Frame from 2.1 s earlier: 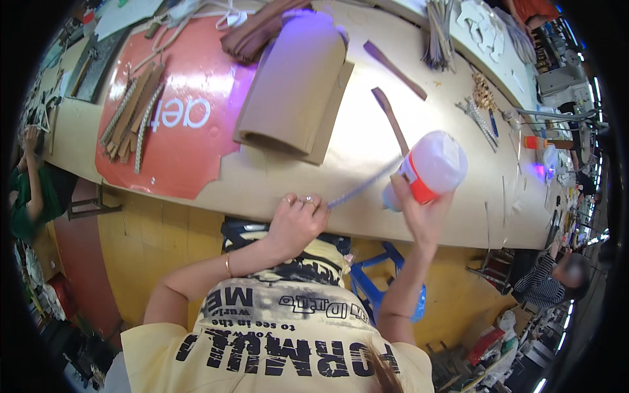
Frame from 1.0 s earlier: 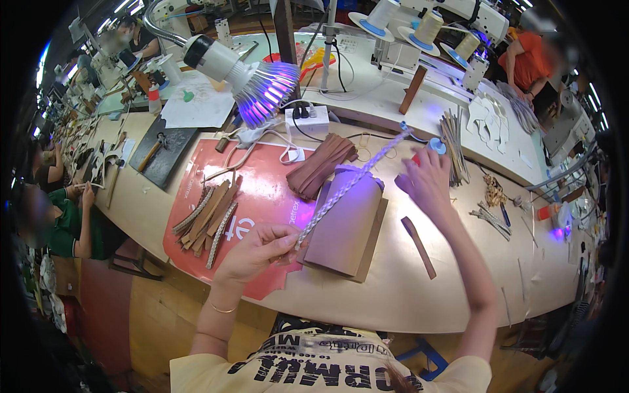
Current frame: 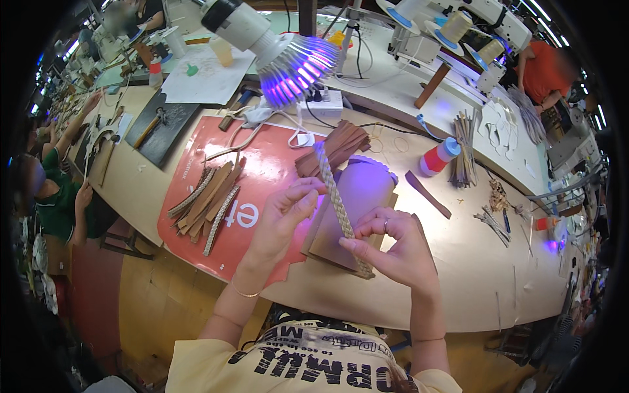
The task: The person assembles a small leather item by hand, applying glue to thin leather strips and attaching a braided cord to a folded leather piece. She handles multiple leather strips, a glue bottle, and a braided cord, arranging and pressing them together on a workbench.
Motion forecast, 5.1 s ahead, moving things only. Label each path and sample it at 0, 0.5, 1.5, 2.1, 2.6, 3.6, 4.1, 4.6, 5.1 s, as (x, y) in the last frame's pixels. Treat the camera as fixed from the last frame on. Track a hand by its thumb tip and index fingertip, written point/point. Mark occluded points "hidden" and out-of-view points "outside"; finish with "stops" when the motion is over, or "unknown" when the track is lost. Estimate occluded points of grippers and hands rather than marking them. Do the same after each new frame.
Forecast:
metallic braided cord: (339, 206) (317, 215) (327, 158) (312, 139) (297, 144) (491, 291) (479, 307) (478, 318) (475, 328)
brown leather strip: (421, 231) (421, 231) (421, 231) (421, 231) (421, 231) (421, 231) (421, 250) (403, 248) (406, 247)
left hand: (312, 197)/(327, 191) (311, 213)/(317, 210) (316, 147)/(319, 159) (265, 125)/(270, 125) (254, 148)/(263, 146) (410, 216)/(423, 205) (401, 228)/(401, 220) (422, 268)/(431, 261) (420, 263)/(426, 262)
right hand: (349, 244)/(358, 238) (347, 261)/(358, 254) (386, 218)/(393, 182) (389, 211)/(397, 187) (362, 209)/(368, 199) (508, 284)/(502, 281) (494, 301)/(488, 301) (492, 314)/(488, 313) (489, 325)/(486, 321)

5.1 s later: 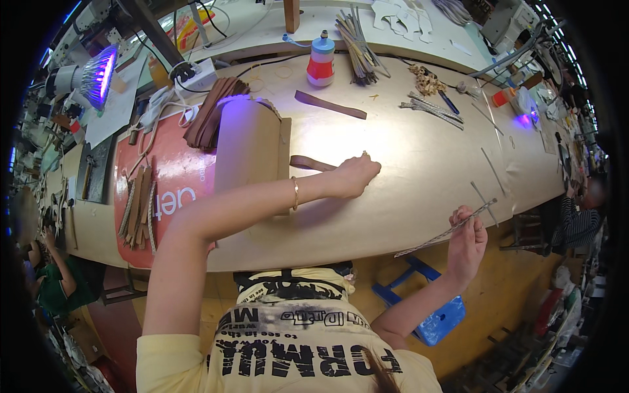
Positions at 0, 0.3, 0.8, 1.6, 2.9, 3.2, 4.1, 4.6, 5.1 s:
metallic braided cord: (448, 231) (453, 240) (424, 215) (311, 154) (246, 156) (246, 156) (243, 156) (247, 156) (250, 156)
brown leather strip: (326, 167) (329, 169) (264, 145) (257, 153) (259, 159) (260, 159) (256, 160) (259, 160) (261, 160)
left hand: (359, 179)/(366, 176) (378, 177)/(381, 170) (260, 127)/(243, 108) (229, 156)/(234, 150) (237, 166)/(244, 154) (234, 166)/(244, 155) (229, 164)/(235, 152) (236, 162)/(240, 155) (236, 161)/(238, 159)
right hand: (467, 222)/(460, 218) (470, 231)/(465, 228) (434, 200)/(427, 203) (301, 145)/(306, 153) (244, 149)/(255, 151) (244, 150)/(255, 152) (243, 150)/(254, 152) (248, 147)/(259, 141) (254, 146)/(267, 143)

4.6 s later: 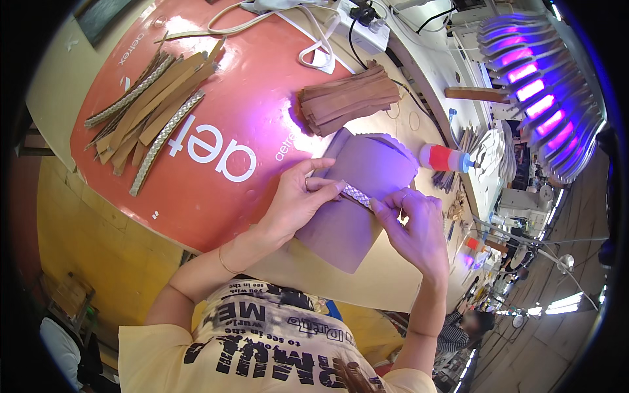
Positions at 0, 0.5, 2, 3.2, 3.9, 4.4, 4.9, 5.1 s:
metallic braided cord: (359, 196) (358, 195) (372, 206) (361, 204) (360, 207) (354, 205) (367, 216) (366, 215)
brown leather strip: (357, 201) (356, 200) (369, 210) (363, 201) (357, 211) (351, 209) (370, 213) (369, 212)
left hand: (340, 185)/(333, 164) (340, 182)/(329, 168) (347, 228)/(351, 188) (330, 216)/(338, 182) (327, 216)/(329, 176) (341, 228)/(354, 181) (352, 253)/(370, 203) (353, 254)/(370, 201)
right hand: (377, 203)/(389, 208) (378, 203)/(386, 207) (391, 219)/(401, 227) (384, 213)/(377, 225) (390, 216)/(369, 223) (375, 223)/(361, 229) stops

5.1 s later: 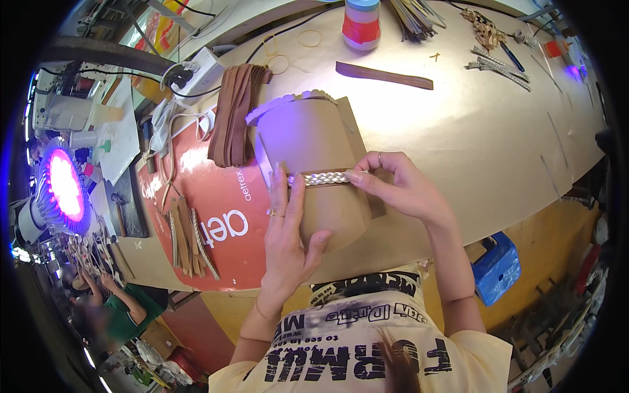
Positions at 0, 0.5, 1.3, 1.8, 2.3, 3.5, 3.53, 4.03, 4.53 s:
metallic braided cord: (322, 179) (321, 180) (322, 181) (322, 179) (322, 169) (311, 168) (311, 166) (301, 170) (298, 156)
brown leather strip: (322, 173) (321, 186) (323, 187) (322, 185) (325, 173) (313, 173) (314, 172) (304, 174) (301, 161)
left hand: (335, 226)/(296, 173) (331, 226)/(294, 176) (326, 226)/(289, 175) (321, 223)/(292, 176) (325, 229)/(294, 180) (289, 206)/(274, 169) (286, 203)/(274, 168) (316, 216)/(287, 163) (276, 195)/(258, 168)
right hand: (350, 178)/(355, 184) (345, 177)/(347, 184) (344, 178)/(350, 185) (353, 174)/(364, 175) (316, 243)/(321, 188) (349, 197)/(346, 159) (352, 193)/(348, 157) (315, 210)/(310, 157) (329, 160)/(325, 136)

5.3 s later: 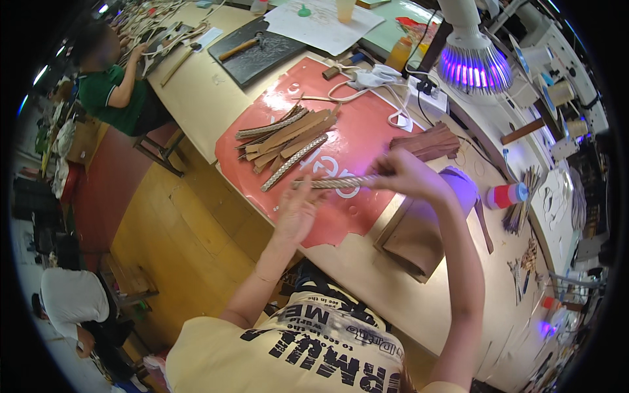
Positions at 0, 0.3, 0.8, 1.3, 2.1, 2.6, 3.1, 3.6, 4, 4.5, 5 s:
metallic braided cord: (334, 183) (300, 172) (324, 154) (317, 154) stops
brown leather strip: (334, 187) (302, 174) (327, 155) (319, 156) stops
brown leather strip: (485, 226) (485, 226) (485, 226) (485, 226) (473, 230) (469, 252) (469, 252) (469, 252) (469, 252) (469, 252) (464, 244)
tan cylindrical form on flat base: (428, 224) (428, 224) (428, 224) (428, 224) (428, 224) (428, 224) (428, 224) (428, 224) (432, 207) (443, 179) (439, 162)
bundle of brown leather strips: (426, 144) (426, 144) (426, 144) (426, 144) (426, 144) (426, 144) (426, 144) (426, 144) (426, 141) (399, 121) (406, 128)
left hand: (303, 179)/(311, 165) (287, 193)/(282, 183) (306, 186)/(297, 172) (308, 163)/(299, 151) (439, 226)/(454, 214) (438, 248)/(451, 239) (421, 240)/(429, 234) (423, 175)/(430, 138) (411, 161)/(416, 121) (389, 142)/(389, 109) (405, 149)/(407, 132)
right hand: (365, 188)/(373, 182) (320, 161)/(320, 151) (387, 141)/(386, 123) (496, 221)/(501, 215) (466, 226)/(469, 224) (505, 286)/(511, 284) (505, 269)/(511, 265) (406, 283)/(454, 254) (420, 243)/(446, 225) (425, 212)/(456, 195) (461, 247)/(471, 246)

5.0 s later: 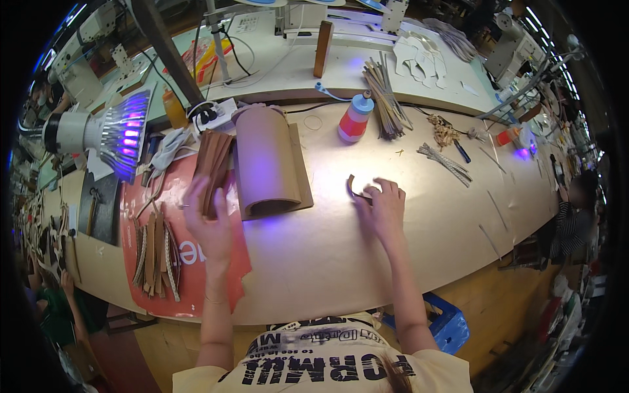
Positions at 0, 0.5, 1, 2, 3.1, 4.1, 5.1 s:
brown leather strip: (359, 196) (285, 237) (233, 192) (231, 202) stops
bundle of thin grey strips: (386, 98) (386, 98) (386, 98) (384, 111) (406, 157) (405, 147) (388, 109)
few thin grey strips: hidden hidden hidden hidden (392, 154) (380, 173) (338, 184)
left hand: (218, 195)/(207, 182) (272, 218)/(280, 219) (231, 170)/(220, 168) (367, 221)/(370, 204) (385, 187)/(392, 173) (355, 203)/(358, 188) (337, 214)/(327, 198)
right hand: (359, 199)/(369, 188) (297, 253)/(293, 253) (383, 175)/(387, 167) (374, 108)/(374, 107) (399, 146)/(386, 147) (403, 137)/(397, 138) (382, 105)/(378, 108)

